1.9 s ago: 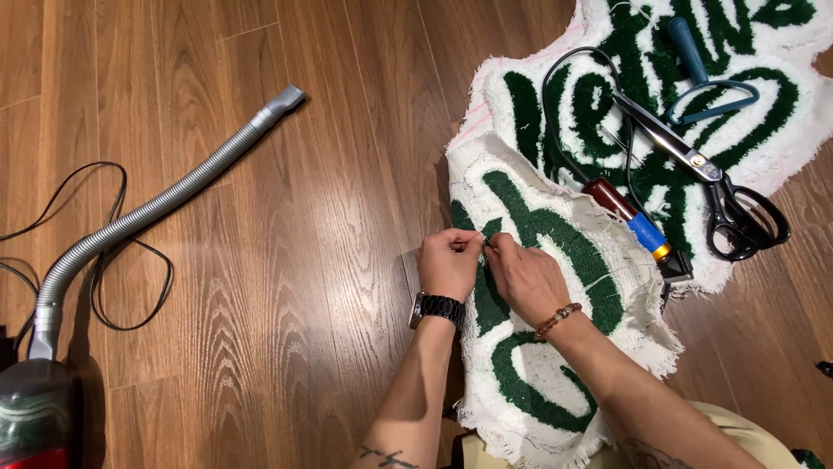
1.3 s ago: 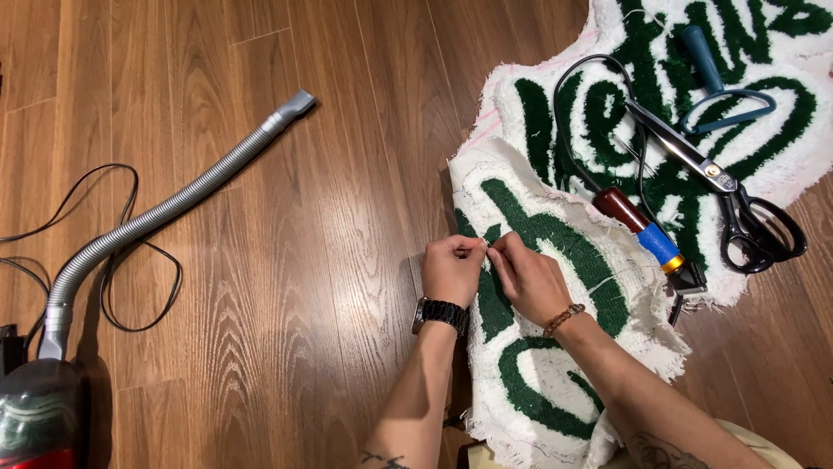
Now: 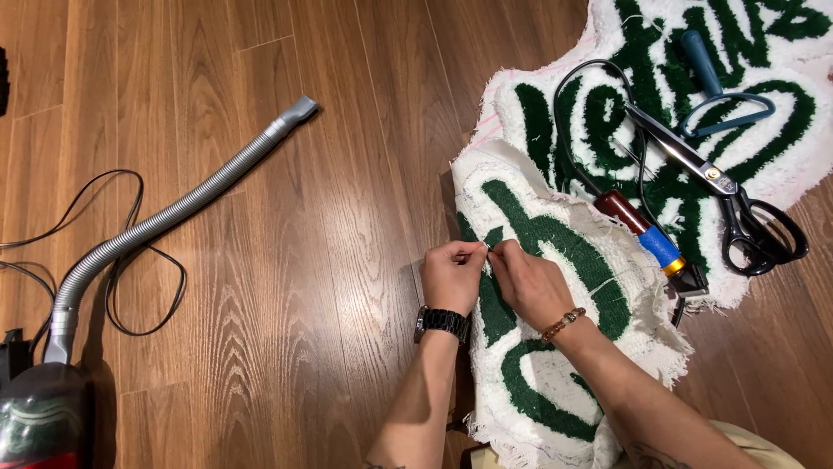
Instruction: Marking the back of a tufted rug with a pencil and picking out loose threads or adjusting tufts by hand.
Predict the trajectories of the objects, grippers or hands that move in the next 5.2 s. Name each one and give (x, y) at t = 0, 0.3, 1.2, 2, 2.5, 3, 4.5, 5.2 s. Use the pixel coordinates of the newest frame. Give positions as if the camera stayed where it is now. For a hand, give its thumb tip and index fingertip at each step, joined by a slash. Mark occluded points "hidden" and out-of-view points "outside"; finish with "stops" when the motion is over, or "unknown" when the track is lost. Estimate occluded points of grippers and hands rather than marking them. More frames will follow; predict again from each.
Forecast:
left hand: (482, 253)/(480, 246) (482, 253)/(482, 247) (525, 189)/(522, 178) (478, 261)/(449, 233) (487, 257)/(471, 239) (479, 258)/(468, 241) (479, 253)/(474, 236) (464, 247)/(465, 244)

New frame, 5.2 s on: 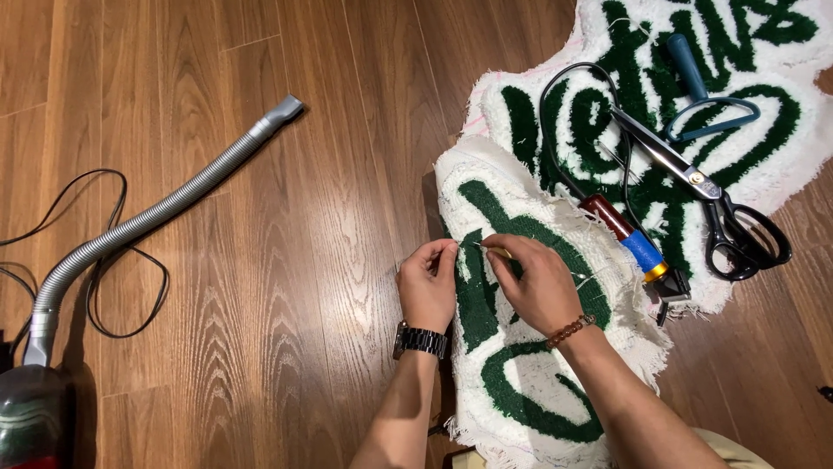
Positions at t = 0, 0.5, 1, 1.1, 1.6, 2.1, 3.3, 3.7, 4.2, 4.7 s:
thin wooden-handled hook tool: (495, 250) (508, 240) (509, 240) (510, 240) (503, 248) (592, 188) (481, 259) (483, 257) (490, 258) (491, 259)
left hand: (452, 247)/(454, 244) (455, 253)/(456, 240) (457, 249)/(460, 249) (455, 250)/(458, 250) (474, 247)/(477, 244) (447, 229)/(458, 229) (473, 258)/(448, 224) (474, 257)/(453, 228) stops
right hand: (492, 256)/(484, 247) (500, 242)/(496, 229) (501, 241)/(499, 230) (502, 242)/(499, 231) (477, 262)/(471, 238) (569, 195)/(566, 183) (487, 265)/(480, 258) (486, 264)/(480, 253) (491, 267)/(486, 255) (491, 266)/(486, 257)

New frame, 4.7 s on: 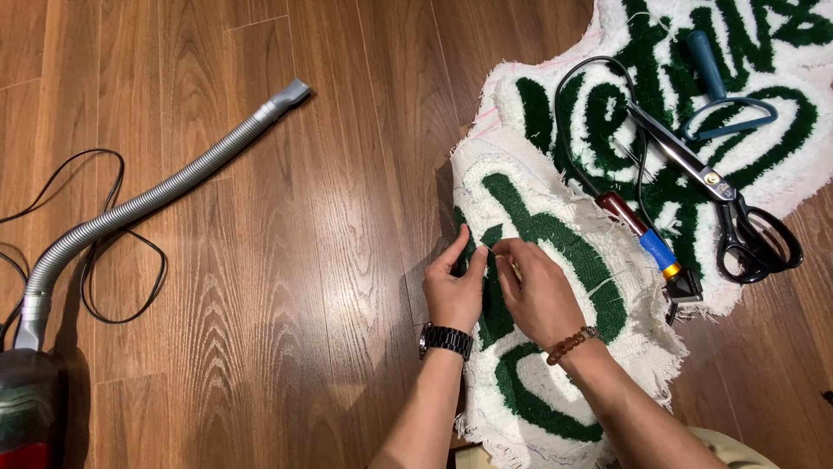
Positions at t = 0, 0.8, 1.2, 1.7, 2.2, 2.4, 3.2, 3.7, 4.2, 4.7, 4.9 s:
right hand: (500, 263)/(494, 254) (501, 266)/(496, 255) (500, 267)/(494, 255) (495, 259)/(494, 247) (504, 268)/(501, 259) (502, 266)/(500, 260) (499, 261)/(499, 257) (494, 256)/(496, 254) (494, 259)/(497, 251) (508, 254)/(502, 261) (506, 244)/(513, 254)

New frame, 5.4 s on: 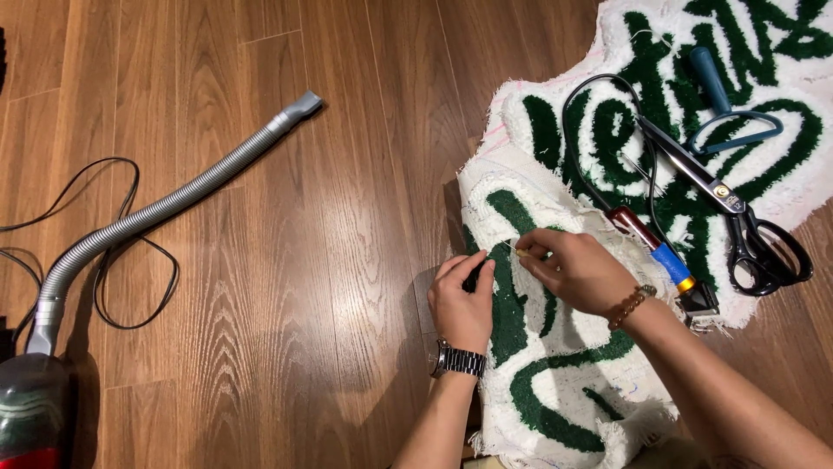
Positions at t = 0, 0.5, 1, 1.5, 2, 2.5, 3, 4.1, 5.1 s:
thin wooden-handled hook tool: (521, 253) (510, 255) (509, 252) (508, 255) (510, 271) (500, 269) (504, 273) (492, 272) (496, 266)
left hand: (489, 264)/(482, 250) (484, 262)/(484, 269) (468, 257)/(470, 266) (481, 270)/(477, 257) (464, 258)/(469, 260) (469, 261)/(472, 260) (477, 261)/(479, 257) (470, 259)/(470, 262) (478, 259)/(479, 256)
right hand: (528, 260)/(520, 249) (521, 264)/(511, 252) (520, 263)/(510, 251) (517, 266)/(507, 254) (509, 274)/(499, 265) (500, 278)/(495, 263) (503, 282)/(500, 270) (491, 277)/(491, 273) (494, 273)/(496, 268)

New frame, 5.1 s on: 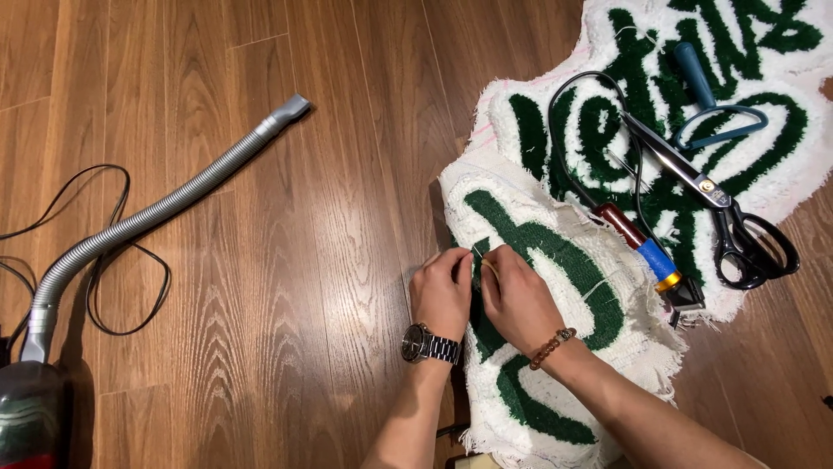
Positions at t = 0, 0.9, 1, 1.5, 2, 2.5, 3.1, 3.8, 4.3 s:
thin wooden-handled hook tool: (487, 263) (501, 259) (498, 257) (499, 262) (496, 281) (497, 277) (495, 272) (493, 269) (496, 265)
left hand: (469, 257)/(470, 253) (484, 267)/(488, 254) (483, 257)/(481, 258) (475, 249)/(475, 257) (465, 251)/(469, 257) (465, 255)/(469, 252) (464, 259)/(470, 250) (465, 262)/(468, 251) (470, 267)/(469, 252)

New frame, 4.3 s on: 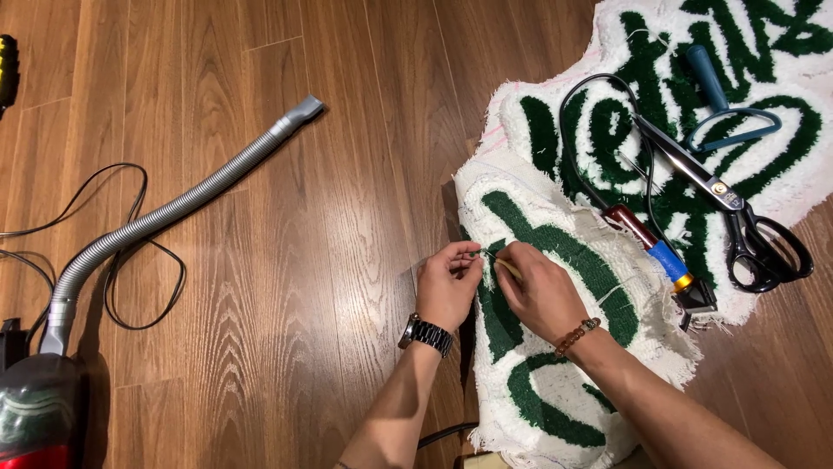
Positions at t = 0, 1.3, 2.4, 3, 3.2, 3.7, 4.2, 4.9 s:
thin wooden-handled hook tool: (505, 264) (525, 270) (528, 269) (523, 268) (516, 273) (504, 268) stops
left hand: (479, 266)/(478, 251) (486, 265)/(487, 266) (492, 268)/(488, 261) (464, 256)/(468, 255) (460, 259)/(461, 254) (473, 268)/(472, 251) stops
right hand: (499, 270)/(500, 263) (514, 266)/(516, 262) (518, 264)/(522, 263) (514, 265)/(518, 265) (509, 270)/(509, 268) (502, 272)/(500, 268) (505, 269)/(495, 260) (503, 271)/(496, 262)

